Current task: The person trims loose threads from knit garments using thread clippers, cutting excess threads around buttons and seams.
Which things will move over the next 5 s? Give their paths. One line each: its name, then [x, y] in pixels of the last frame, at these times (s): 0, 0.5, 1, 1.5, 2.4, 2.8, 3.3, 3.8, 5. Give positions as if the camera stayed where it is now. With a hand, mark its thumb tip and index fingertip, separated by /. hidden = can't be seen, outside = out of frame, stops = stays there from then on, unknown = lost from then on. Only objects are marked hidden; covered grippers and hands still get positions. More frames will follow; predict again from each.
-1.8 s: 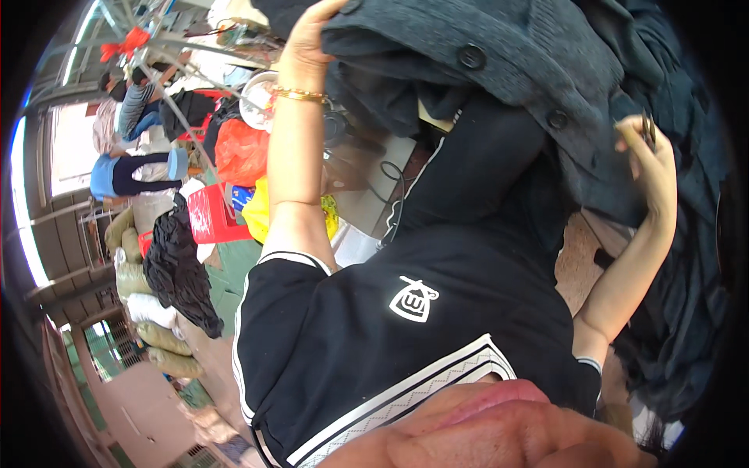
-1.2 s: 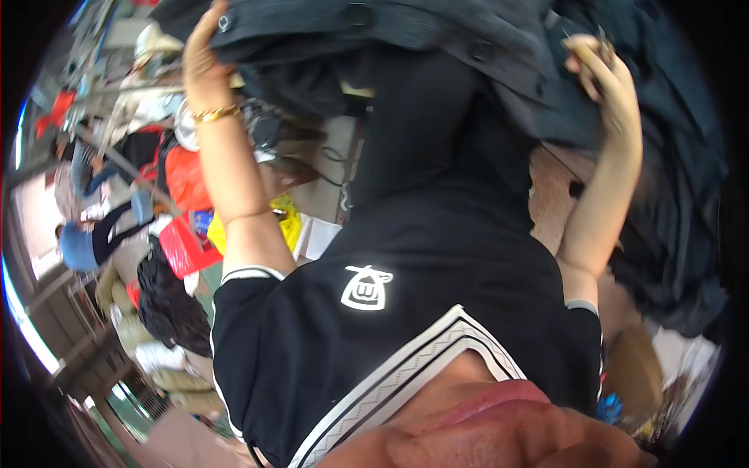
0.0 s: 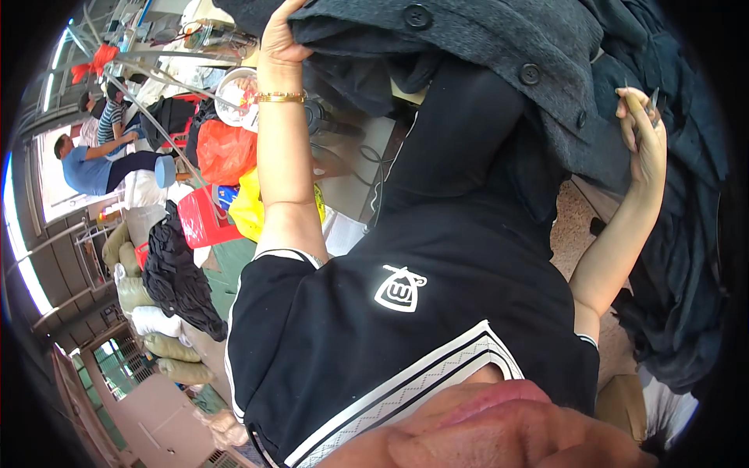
metal thread clippers: [652, 109] [624, 98] [653, 97] [655, 137] [685, 94] hidden hidden hidden hidden
dark grey buttoned knit cardigan: [468, 41] [424, 19] [471, 39] [525, 56] outside outside outside outside outside
right hand: [632, 95]/[617, 87] [592, 102]/[589, 70] [634, 93]/[627, 88] [648, 83]/[645, 89] [676, 64]/[665, 55] [670, 56]/[657, 43] unknown

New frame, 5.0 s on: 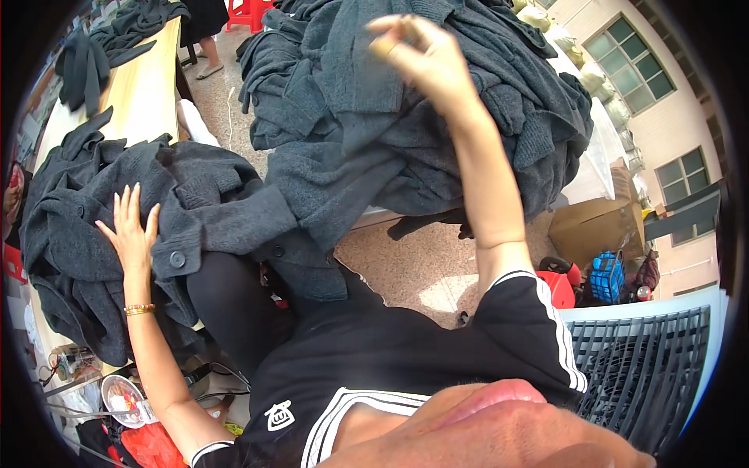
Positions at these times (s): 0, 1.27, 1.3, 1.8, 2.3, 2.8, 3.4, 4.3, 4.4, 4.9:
metal thread clippers: [407, 30] hidden hidden [481, 6] [420, 251] [444, 41] [337, 40] [372, 87] [377, 94] [408, 142]
dark grey buttoned knit cardigan: [433, 82] [433, 82] [433, 82] [399, 37] [364, 120] [336, 150] [302, 212] [365, 181] [365, 183] [345, 171]
left hand: [151, 209]/[133, 185] [152, 185]/[149, 164] [152, 184]/[150, 164] [145, 197]/[146, 181] [333, 58]/[326, 55] [384, 280]/[415, 251] [395, 344]/[399, 325] [260, 146]/[246, 124] [259, 145]/[252, 145] [344, 273]/[356, 252]
right hand: [375, 51]/[375, 34] outside outside outside [426, 304]/[437, 291] [415, 32]/[401, 32] [318, 58]/[322, 53] [526, 163]/[500, 154] [521, 160]/[494, 155] [395, 124]/[359, 99]

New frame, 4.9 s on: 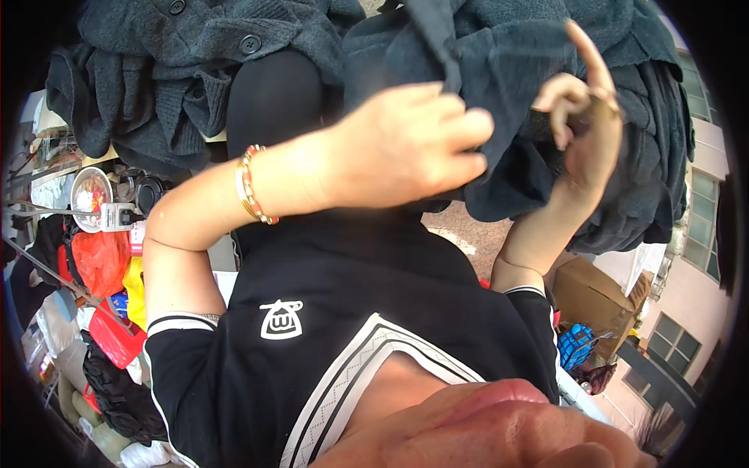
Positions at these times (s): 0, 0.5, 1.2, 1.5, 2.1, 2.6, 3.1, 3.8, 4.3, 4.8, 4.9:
metal thread clippers: [591, 108] [588, 135] [584, 162] [598, 178] hidden hidden hidden hidden hidden hidden hidden
dark grey buttoned knit cardigan: [480, 76] [467, 123] [460, 160] [463, 147] [495, 120] [496, 108] [491, 130] [462, 125] [457, 130] [480, 109] [473, 102]
left hand: [442, 170]/[473, 160] [392, 184]/[407, 174] [376, 174]/[390, 169] [380, 172]/[389, 165] [406, 152]/[418, 102] [386, 32]/[379, 9] [379, 13]/outside [373, 10]/outside [380, 22]/[368, 8] [408, 12]/outside [409, 4]/outside
right hand: [604, 86]/[566, 32] [567, 143]/[554, 159] [581, 156]/[573, 141] [596, 167]/[579, 183] [645, 187]/[636, 184] [673, 211]/[673, 193] unknown

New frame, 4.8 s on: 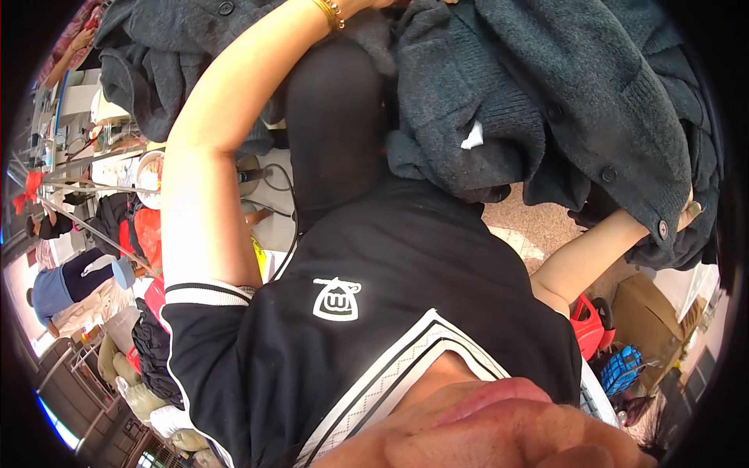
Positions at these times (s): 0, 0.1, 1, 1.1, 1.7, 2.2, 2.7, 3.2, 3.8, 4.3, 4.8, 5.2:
metal thread clippers: hidden hidden [546, 36] [539, 35] [602, 64] [673, 81] hidden [633, 216] [713, 159] hidden hidden hidden
dark grey buttoned knit cardigan: [538, 99] [530, 91] [224, 49] [204, 54] [212, 1] stops
dark grey buttoned knit cardigan: hidden hidden hidden hidden hidden hidden hidden [678, 69] hidden [645, 86] [658, 43] [643, 18]

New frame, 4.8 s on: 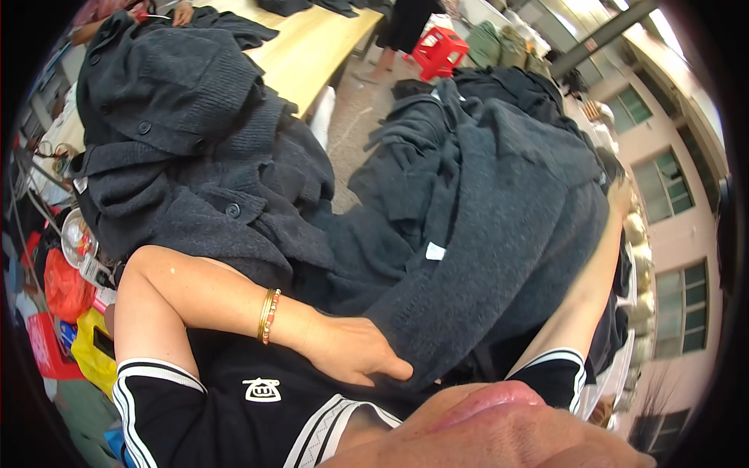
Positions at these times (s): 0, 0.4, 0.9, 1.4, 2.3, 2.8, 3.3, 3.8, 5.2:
metal thread clippers: hidden hidden hidden [351, 324] hidden hidden [517, 350] [519, 356] [502, 349]
dark grey buttoned knit cardigan: [503, 240] [493, 224] [493, 247] [486, 293] [473, 331] [507, 374] [465, 287] [450, 289] [434, 273]
left hand: [371, 384]/[386, 368] [390, 352]/[403, 331] [401, 244]/[412, 201] [480, 253]/[488, 205] [400, 315]/[461, 304] [418, 152]/[476, 170] [383, 112]/[406, 106] [368, 106]/[388, 98] [368, 121]/[393, 109]
right hand: [608, 167]/[613, 167] [597, 170]/[601, 178] [630, 257]/[622, 231] [328, 335]/[348, 316] [610, 264]/[630, 262] [621, 290]/[613, 286] [541, 346]/[529, 333] [519, 343]/[528, 331] [509, 332]/[515, 317]

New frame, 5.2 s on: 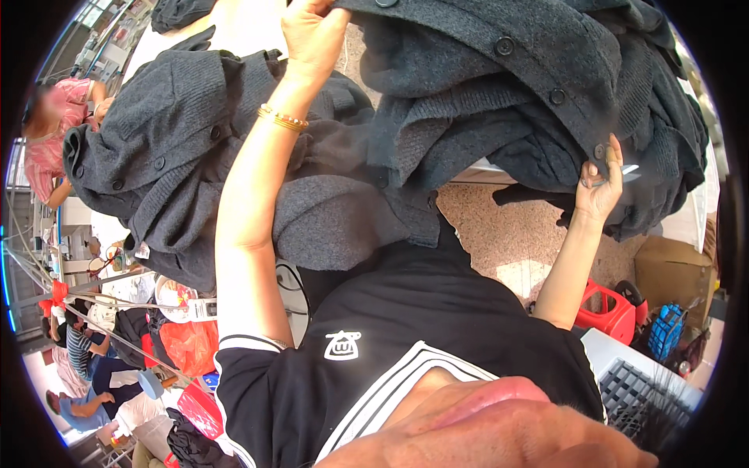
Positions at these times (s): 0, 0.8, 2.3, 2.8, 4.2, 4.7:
metal thread clippers: [612, 174] [609, 174] [621, 143] [542, 126] hidden hidden
dark grey buttoned knit cardigan: [491, 76] [498, 78] [373, 70] [204, 108] [188, 107] [188, 107]
left hand: [347, 3]/outside [346, 12]/outside outside unknown
right hand: [612, 152]/[611, 134] [609, 154]/[608, 138] [603, 122]/[612, 99] [516, 113]/[512, 81] unknown

